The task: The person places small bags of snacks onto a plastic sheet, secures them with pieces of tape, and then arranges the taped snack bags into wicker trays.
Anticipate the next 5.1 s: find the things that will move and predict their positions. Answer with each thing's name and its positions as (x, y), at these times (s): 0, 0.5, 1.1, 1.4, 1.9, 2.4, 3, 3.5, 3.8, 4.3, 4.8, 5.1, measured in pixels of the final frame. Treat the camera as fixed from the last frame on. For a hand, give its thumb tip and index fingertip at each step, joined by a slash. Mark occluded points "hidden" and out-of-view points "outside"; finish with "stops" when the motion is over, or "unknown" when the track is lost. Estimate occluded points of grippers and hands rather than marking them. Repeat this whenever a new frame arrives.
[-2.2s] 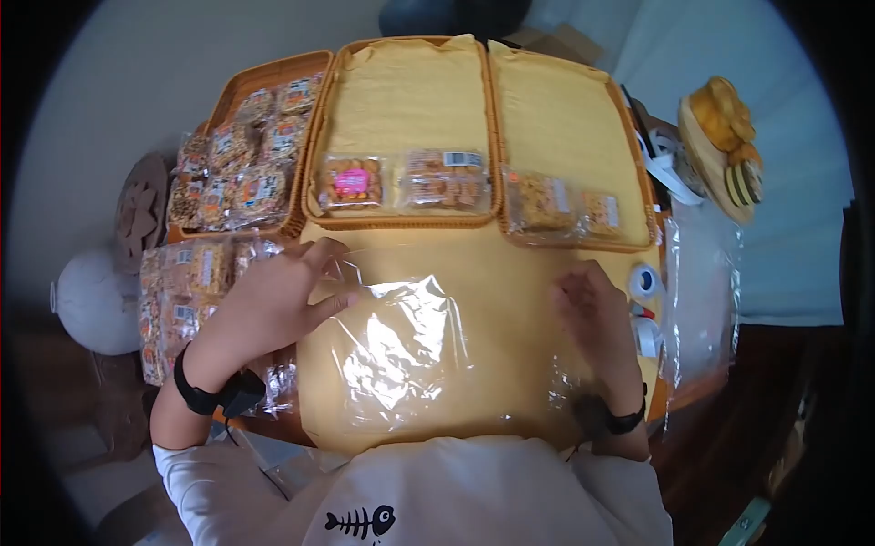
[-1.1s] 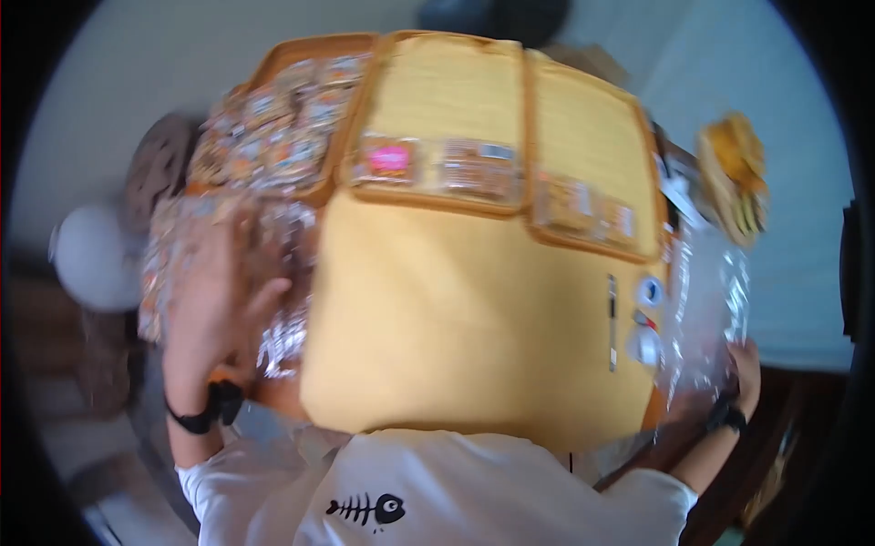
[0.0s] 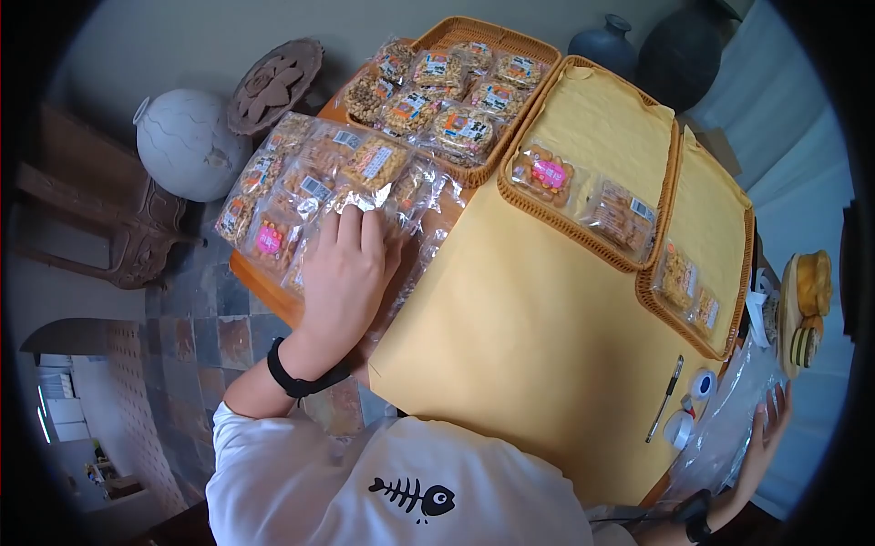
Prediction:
large clear bag of assorted snacks: (335, 212) (338, 216) (380, 233) (510, 291) (565, 332) (567, 325) (564, 321) (559, 324) (556, 324) (549, 325) stops
small piece of white tape: hidden hidden hidden hidden (610, 361) (610, 361) (613, 365) (609, 361) (608, 358) (602, 359) (618, 384) (614, 395)
yellow square snack packet: (372, 161) (375, 162) (441, 195) (571, 287) (609, 310) stops
yellow square snack packet: hidden (312, 266) (421, 334) (481, 367) (567, 409) stops
snack packet with pink label: (271, 239) (272, 238) (317, 266) (467, 344) (532, 384) hidden hidden hidden hidden hidden hidden hidden
brown snack packet with barcode: (306, 191) (308, 191) (357, 215) (506, 294) (531, 299) (551, 304) stops
brown snack packet with barcode: (332, 147) (335, 146) (389, 167) (527, 248) (565, 274) stops
round seed cake packet: (290, 134) (292, 132) (336, 143) (480, 204) (513, 236) stops
round seed cake packet: (260, 173) (260, 173) (300, 185) (438, 254) (479, 284) (472, 278) stops
round seed cake packet: (237, 217) (237, 216) (270, 236) (398, 307) (444, 328) (437, 323) stops
left hand: (395, 243)/(373, 227) (377, 240)/(375, 236) (437, 273)/(439, 259) (577, 361)/(576, 351) (582, 329)/(596, 318) (596, 367)/(613, 349) (595, 369)/(611, 356) (590, 362)/(602, 353) (591, 357)/(594, 352) (585, 360)/(590, 352) (610, 371)/(609, 371) (605, 385)/(607, 381)

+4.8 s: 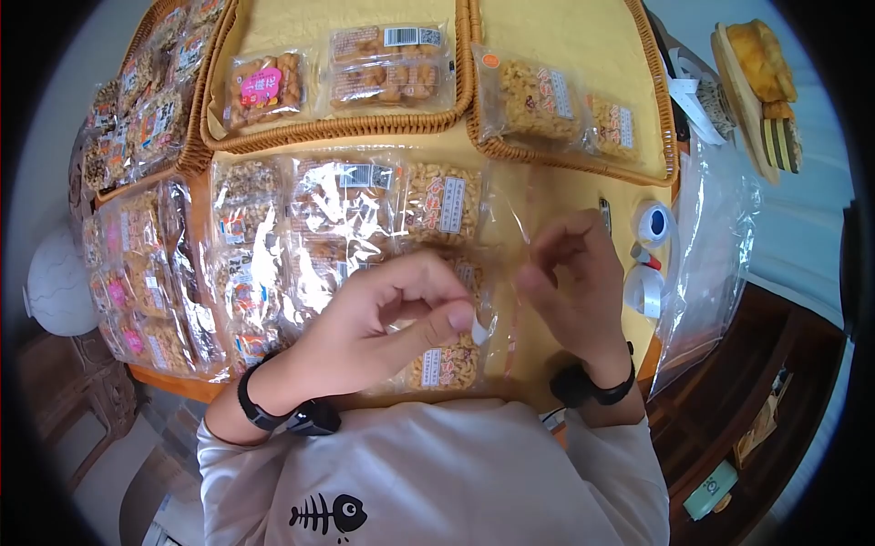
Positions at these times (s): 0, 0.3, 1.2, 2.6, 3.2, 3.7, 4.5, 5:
small piece of white tape: (480, 330) (481, 349) (675, 167) hidden hidden hidden hidden hidden
yellow square snack packet: (462, 273) (462, 273) (462, 273) (444, 295) (583, 290) (635, 132) (639, 143) (639, 143)
left hand: (459, 313)/(459, 312) (467, 330)/(468, 320) (464, 318)/(460, 319) (402, 260)/(404, 253) (401, 263)/(403, 255) (395, 263)/(401, 253) (397, 263)/(400, 251) (397, 258)/(402, 241)
right hand: (515, 275)/(527, 227) (486, 340)/(483, 326) (676, 164)/(674, 171) (484, 298)/(496, 254) (610, 272)/(629, 245) (664, 121)/(673, 110) (467, 257)/(481, 257) (444, 232)/(464, 240)

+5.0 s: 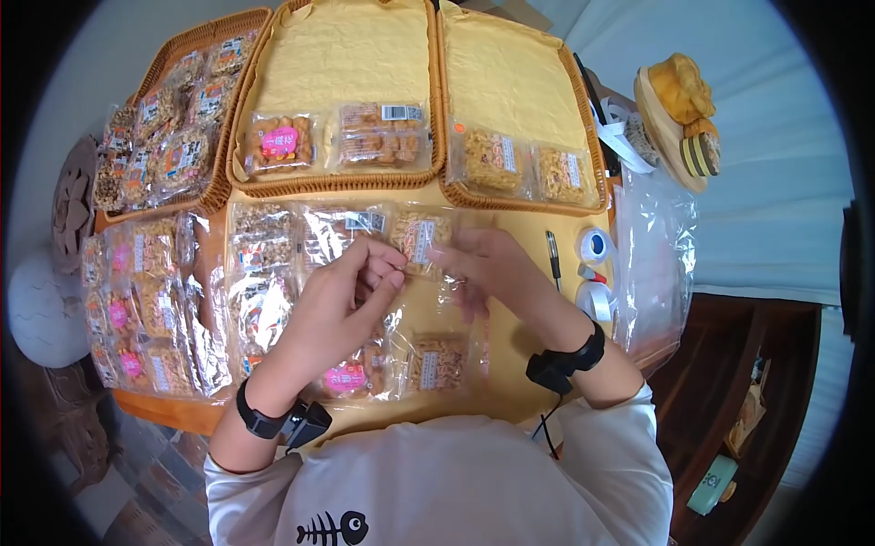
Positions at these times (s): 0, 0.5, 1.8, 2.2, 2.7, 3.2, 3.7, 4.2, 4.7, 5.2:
yellow square snack packet: (421, 242) (574, 133) (474, 109) (474, 109) (474, 109) (474, 109) hidden hidden hidden hidden
yellow square snack packet: (436, 366) (436, 366) (436, 366) (436, 366) (437, 368) (574, 212) (484, 98) stops
brown snack packet with barcode: (344, 232) (344, 232) (344, 232) (344, 232) (344, 232) (344, 232) (344, 232) (341, 243) (330, 249) (330, 249)
round seed cake packet: (253, 358) (253, 358) (253, 358) (253, 358) (253, 358) (253, 358) (253, 358) (274, 369) stops
left hand: (396, 278)/(398, 266) (395, 280)/(397, 270) (394, 279)/(394, 269) (394, 279)/(393, 271) (393, 280)/(396, 268) (395, 281)/(394, 272) (396, 282)/(396, 271) (272, 242)/(268, 227) (258, 239)/(253, 217) (258, 239)/(251, 216)
right hand: (429, 259)/(442, 267) (583, 152)/(580, 147) (458, 367)/(458, 300) (489, 286)/(480, 254) (447, 386)/(455, 333) (572, 225)/(588, 186) (503, 85)/(513, 75) (491, 310)/(465, 289) (474, 277)/(472, 255) (460, 293)/(469, 277)

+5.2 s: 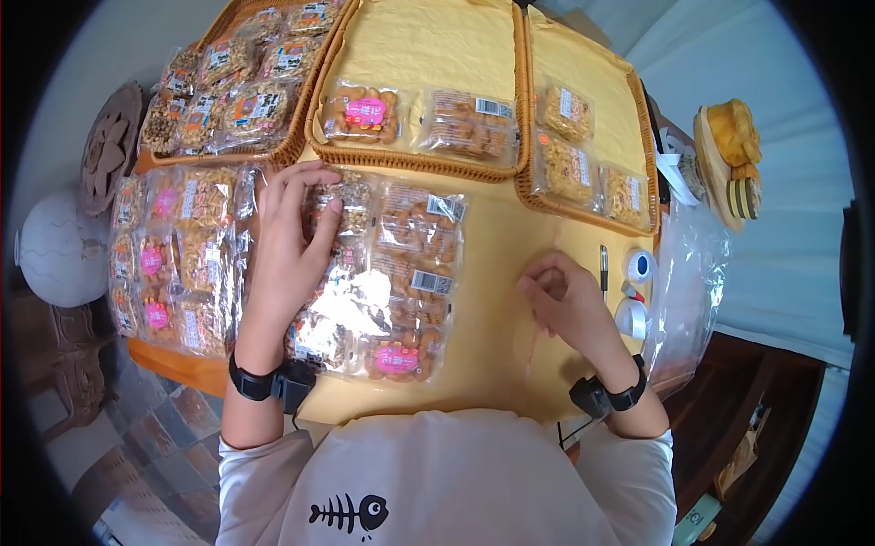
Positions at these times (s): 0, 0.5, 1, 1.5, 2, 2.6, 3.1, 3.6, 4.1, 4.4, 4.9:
snack packet with pink label: (399, 355) (399, 355) (399, 355) (399, 355) (399, 355) (399, 355) (399, 366) (619, 308) (474, 328) (352, 126) (381, 107)
brown snack packet with barcode: (414, 285) (414, 285) (414, 285) (414, 285) (414, 285) (408, 300) (421, 324) (640, 260) (510, 256) (573, 236) (562, 243)
left hand: (333, 205)/(330, 180) (334, 205)/(331, 179) (331, 205)/(328, 180) (332, 205)/(329, 179) (331, 206)/(327, 179) (332, 205)/(326, 179) (334, 207)/(329, 183) (335, 208)/(328, 179) (492, 315)/(479, 225) (340, 101)/(315, 60) (370, 95)/(375, 73)
right hand: (521, 290)/(529, 277) (525, 264)/(531, 236) (521, 254)/(476, 254) (463, 313)/(468, 257) (416, 308)/(435, 248) (405, 312)/(431, 258) (425, 362)/(430, 307) (641, 304)/(653, 266) (531, 282)/(536, 255) (599, 255)/(594, 239) (588, 270)/(590, 255)

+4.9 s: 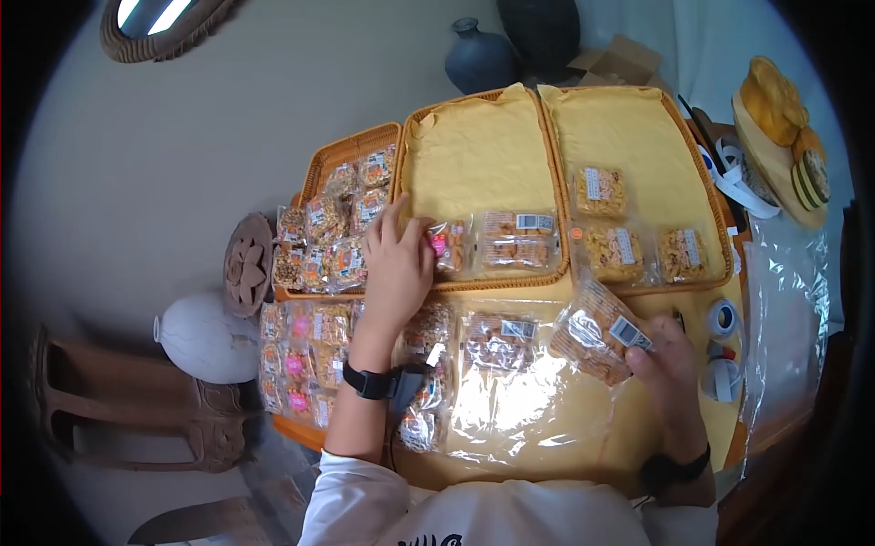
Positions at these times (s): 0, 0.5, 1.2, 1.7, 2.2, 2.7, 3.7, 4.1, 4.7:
large clear bag of assorted snacks: (506, 382) (506, 382) (506, 382) (506, 382) (506, 382) (506, 382) (506, 382) (488, 380) (508, 382)
brown snack packet with barcode: (602, 332) (588, 350) (448, 194) (443, 203) (443, 203) (443, 203) hidden hidden hidden
brown snack packet with barcode: (498, 341) (498, 341) (498, 341) (498, 341) (487, 343) (687, 317) (445, 194) stops
left hand: (424, 241)/(423, 221) (485, 266)/(492, 224) (462, 208)/(460, 167) (452, 266)/(460, 244) (439, 264)/(447, 244) (592, 391)/(607, 301) (432, 202)/(437, 162) (386, 324)/(378, 321) (406, 342)/(400, 346)
right hand: (627, 354)/(634, 337) (608, 371)/(614, 347) (625, 360)/(623, 345) (578, 375)/(570, 363) (516, 364)/(519, 367) (725, 337)/(725, 340) (612, 360)/(600, 354) (558, 377)/(533, 373) (564, 380)/(537, 377)

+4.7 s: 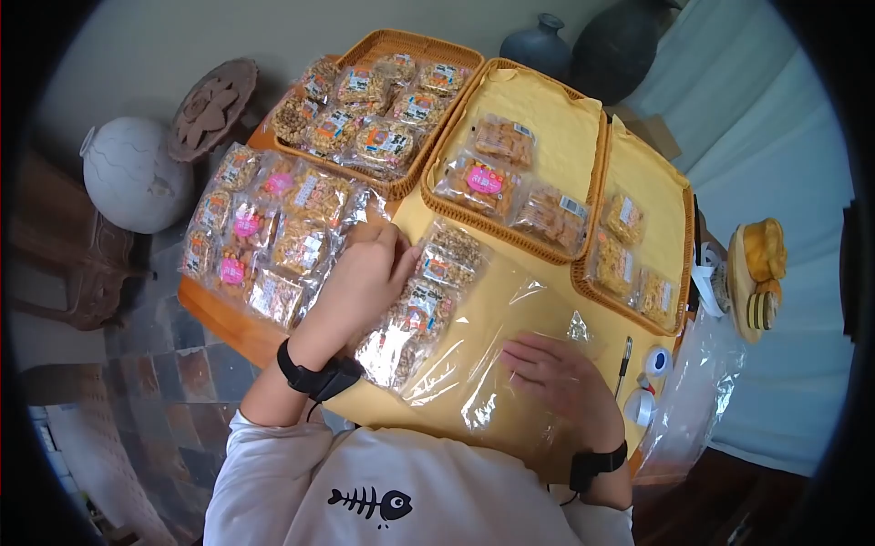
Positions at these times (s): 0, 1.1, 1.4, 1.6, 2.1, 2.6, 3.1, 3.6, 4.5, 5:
large clear bag of assorted snacks: (472, 334) (464, 322) (470, 322) (468, 322) (474, 322) (485, 301) (507, 309) stops
round seed cake packet: (453, 254) (479, 253) (494, 259) (493, 260) (499, 267) (593, 304) (703, 315) (602, 305) (399, 85) (355, 66)
round seed cake packet: (421, 308) (437, 314) (454, 324) (454, 324) (460, 328) (555, 346) (638, 349) (526, 291) (409, 102) (409, 105)
round seed cake packet: (390, 355) (391, 357) (414, 370) (412, 368) (420, 372) (401, 333) (429, 322) stops
left hand: (414, 252)/(399, 253) (438, 250)/(431, 254) (445, 262)/(440, 271) (448, 260)/(441, 274) (447, 265)/(438, 277) (395, 225)/(396, 231) (495, 309)/(495, 243) (530, 308)/(530, 283) (428, 84)/(386, 59) (364, 41)/(347, 40)
right hand: (556, 349)/(523, 338) (483, 325)/(486, 283) (474, 306)/(477, 269) (461, 312)/(469, 281) (479, 300)/(483, 278) (576, 329)/(577, 314) (684, 331)/(688, 316) (598, 349)/(587, 329) (611, 341)/(592, 344) (608, 336)/(597, 336)

